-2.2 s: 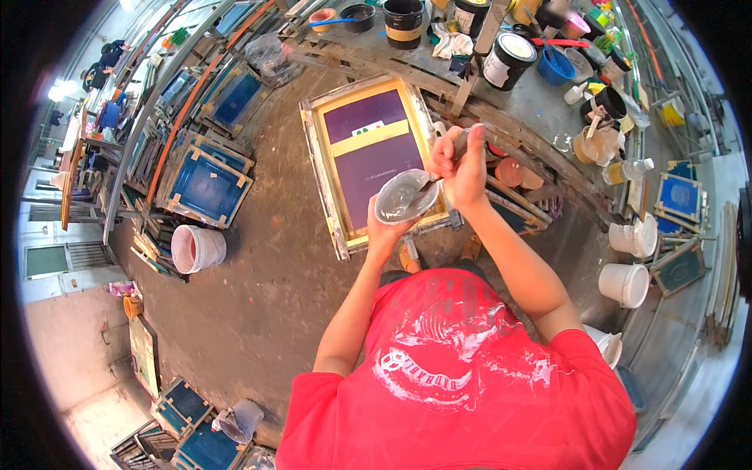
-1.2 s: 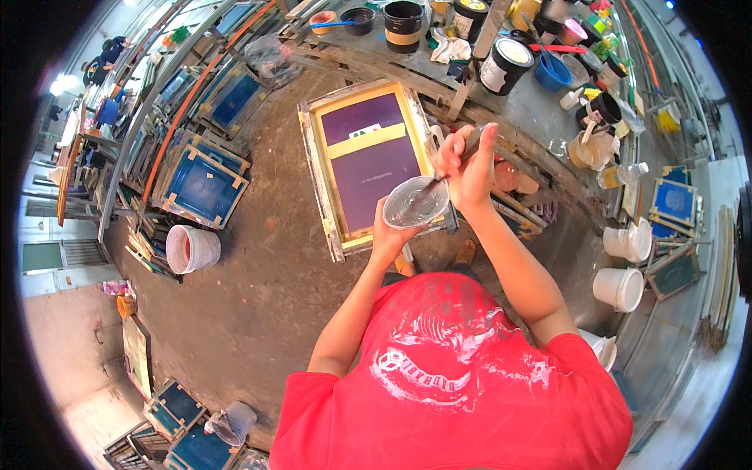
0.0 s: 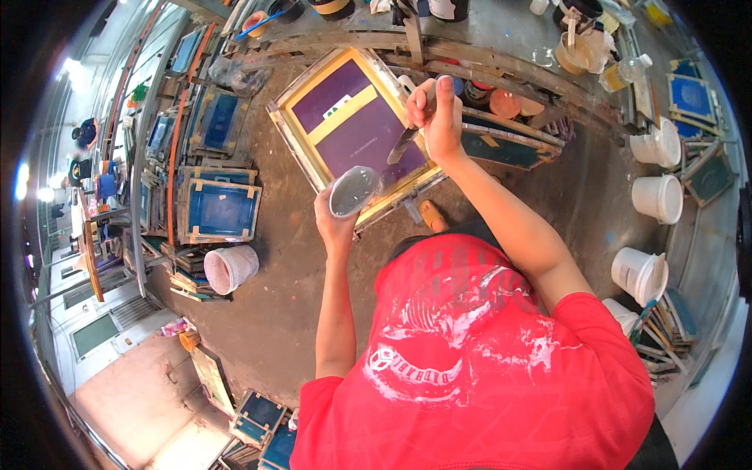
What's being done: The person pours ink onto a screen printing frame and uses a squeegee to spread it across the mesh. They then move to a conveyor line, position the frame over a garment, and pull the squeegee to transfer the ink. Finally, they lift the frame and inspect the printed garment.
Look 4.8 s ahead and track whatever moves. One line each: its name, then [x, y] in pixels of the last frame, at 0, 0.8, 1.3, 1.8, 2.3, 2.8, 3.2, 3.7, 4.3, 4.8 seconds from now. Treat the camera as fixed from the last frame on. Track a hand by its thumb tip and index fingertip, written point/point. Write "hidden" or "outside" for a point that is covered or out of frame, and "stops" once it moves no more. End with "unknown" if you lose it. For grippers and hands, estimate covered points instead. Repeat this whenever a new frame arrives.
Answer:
clear plastic ink cup: [355, 192] [350, 185] [348, 188] [340, 184] [341, 192] [303, 189] [308, 181] [314, 180] [319, 182] [356, 176]
long metal spatula: [410, 134] [426, 125] [360, 152] [354, 164] [330, 158] [368, 131] [375, 102] [416, 109] [413, 81] [304, 132]
left hand: [359, 204]/[334, 189] [353, 198]/[327, 182] [364, 205]/[337, 183] [363, 192]/[335, 180] [369, 206]/[343, 183] [335, 193]/[318, 163] [346, 188]/[318, 162] [356, 182]/[318, 168] [359, 193]/[327, 168] [388, 199]/[359, 150]
right hand: [451, 77]/[423, 107] [457, 76]/[434, 104] [350, 100]/[353, 127] [351, 116]/[357, 141] [339, 94]/[358, 128] [440, 64]/[448, 100] [466, 10]/[471, 48] [472, 49]/[466, 67] outside/[499, 25] [258, 53]/[318, 66]

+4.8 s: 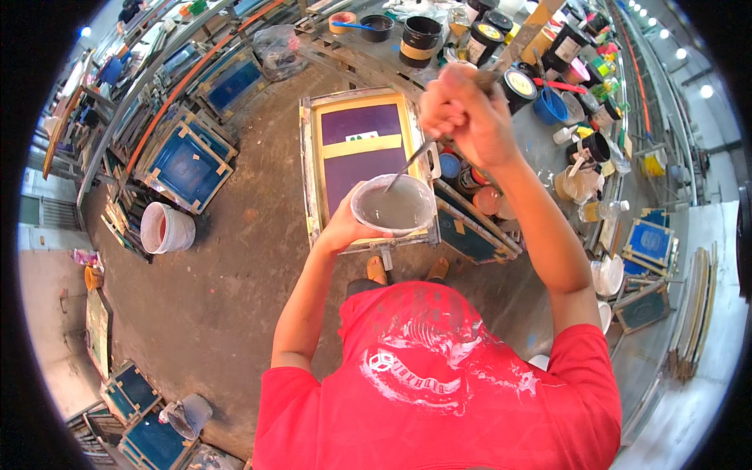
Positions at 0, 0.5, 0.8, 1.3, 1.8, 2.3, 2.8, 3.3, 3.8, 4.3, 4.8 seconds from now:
clear plastic ink cup: [394, 204] [411, 181] [441, 207] [510, 218] [542, 161] [557, 158] [528, 149] [541, 143] stops
long metal spatula: [423, 149] [465, 136] [440, 161] [603, 168] [608, 187] [625, 200] [623, 212] [610, 192] [544, 151] stops
left hand: [392, 237]/[384, 184] [420, 211]/[397, 171] [441, 236]/[441, 189] [482, 243]/[498, 203] [527, 183]/[520, 153] [539, 176]/[532, 150] [516, 168]/[498, 143] [518, 178]/[497, 141] [478, 227]/[467, 208] [478, 224]/[473, 209] [555, 224]/[553, 181]
right hand: [449, 74]/[460, 112] [500, 83]/[487, 92] [455, 110]/[431, 147] [653, 154]/[600, 193] [627, 218]/[612, 226] [645, 236]/[635, 242] [644, 227]/[632, 229] [614, 201]/[606, 195] [524, 175]/[533, 164] [545, 218]/[561, 207] [605, 200]/[611, 191]

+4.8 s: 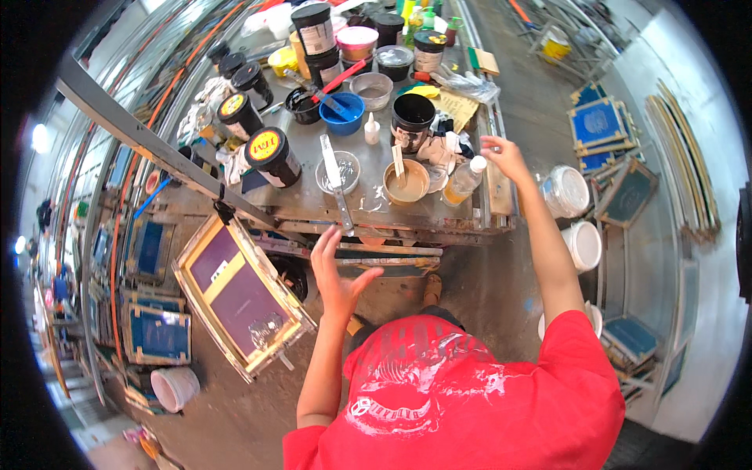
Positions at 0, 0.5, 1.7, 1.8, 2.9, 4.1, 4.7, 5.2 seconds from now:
wooden squeegee: [499, 192] [499, 192] [499, 192] [499, 192] [499, 192] [505, 191] [415, 324] [323, 407]
stained white rag: [447, 143] [469, 118] [541, 214] [541, 218] [534, 220] hidden hidden hidden
left hand: [381, 267]/[337, 232] [440, 197]/[403, 157] [535, 194]/[572, 171] [538, 195]/[575, 178] [528, 227]/[545, 178] [500, 249]/[501, 240] [407, 357]/[409, 334] [322, 416]/[309, 402]
right hand: [481, 152]/[486, 133] [472, 120]/[469, 114] [531, 195]/[523, 190] [531, 194]/[524, 189] [529, 234]/[525, 223] [518, 184]/[522, 173] [426, 299]/[408, 288] [318, 380]/[323, 385]

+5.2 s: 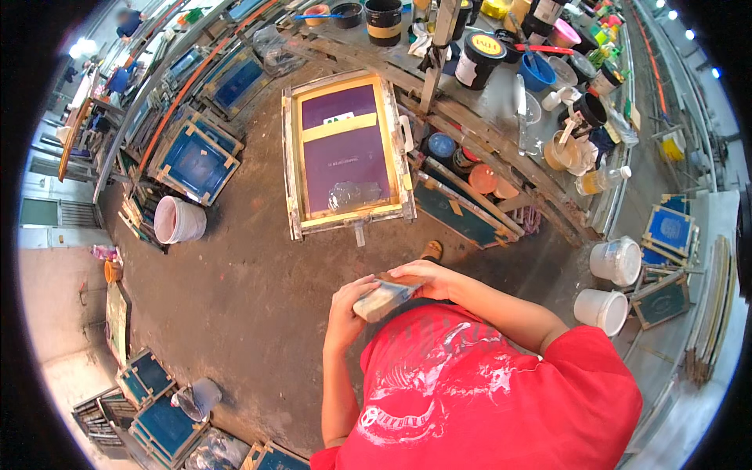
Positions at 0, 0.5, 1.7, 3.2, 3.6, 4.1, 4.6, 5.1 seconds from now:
wooden squeegee: [385, 298] [302, 195] [338, 197] [317, 187] [373, 170] [313, 180] [296, 190] [366, 168]
clear bottle with white cap: [600, 180] [600, 180] [600, 180] [491, 238] [420, 209] [410, 193] [408, 190] [423, 183]
left hand: [378, 309]/[377, 285] [310, 210]/[303, 207] [320, 213]/[326, 198] [322, 209]/[319, 201] [375, 183]/[372, 179] [315, 196]/[312, 195] [302, 195]/[299, 194] [369, 178]/[365, 175]
right hand: [393, 269]/[392, 277] [410, 225]/[402, 228] [525, 224]/[528, 220] [485, 250]/[505, 236] [425, 233]/[431, 194] [417, 201]/[410, 184] [418, 196]/[410, 185] [426, 205]/[437, 175]

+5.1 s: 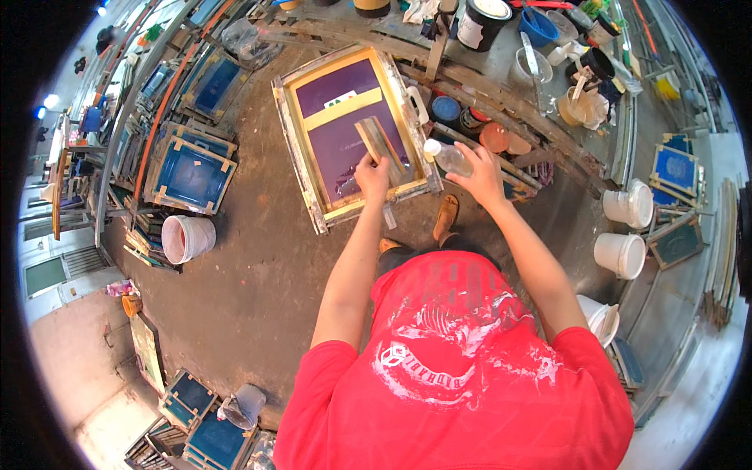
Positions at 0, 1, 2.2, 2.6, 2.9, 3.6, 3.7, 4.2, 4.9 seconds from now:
screen printing frame with purple mesh: [351, 130] [351, 130] [351, 130] [351, 130] [351, 130] [351, 130] [351, 130] [360, 126] [269, 167]
wooden squeegee: [381, 148] [386, 156] [324, 178] [357, 158] [375, 167] [385, 190] [390, 205] [310, 179] [247, 235]
clear bottle with white cap: [450, 157] [497, 164] [626, 129] [620, 134] [620, 134] [620, 134] [620, 134] [620, 134] hidden
left hand: [385, 157]/[379, 154] [386, 161]/[380, 161] [339, 182]/[335, 185] [356, 174]/[350, 164] [370, 178]/[373, 169] [381, 207]/[384, 186] [383, 222]/[389, 199] [307, 195]/[308, 199] [235, 236]/[246, 237]
right hand: [451, 177]/[457, 145] [478, 189]/[486, 152] [598, 130]/[614, 136] [600, 150]/[616, 162] [529, 218]/[544, 213] [480, 214]/[482, 206] [469, 187]/[470, 178] [410, 102]/[416, 90] [349, 133]/[353, 124]

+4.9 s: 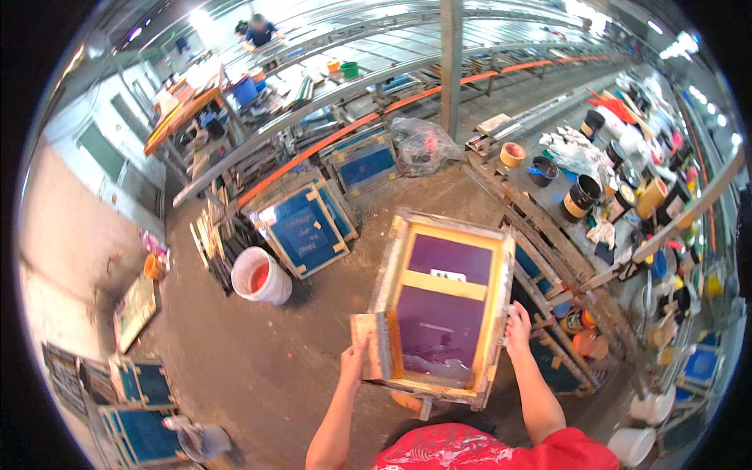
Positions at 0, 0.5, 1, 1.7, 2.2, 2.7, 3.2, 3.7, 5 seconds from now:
screen printing frame with purple mesh: [442, 307] [336, 219] [364, 120] [451, 48] [510, 39] [532, 40] [547, 36] [566, 35] [589, 37]
wooden squeegee: [371, 345] [267, 264] [289, 154] [402, 70] [478, 61] [497, 53] [517, 48] [538, 40] [571, 44]
left hand: [361, 340]/[367, 345] [246, 261]/[257, 262] [275, 143]/[284, 149] [396, 60]/[402, 69] [476, 50]/[479, 62] [494, 44]/[496, 53] [514, 41]/[515, 48] [535, 34]/[535, 40] [569, 39]/[568, 44]
right hand: [509, 309]/[512, 300] [406, 226]/[402, 224] [420, 125]/[417, 127] [506, 104]/[500, 106] [544, 92]/[542, 95] [557, 75]/[555, 77] [569, 66]/[567, 67] [583, 59]/[581, 61] [604, 58]/[603, 58]

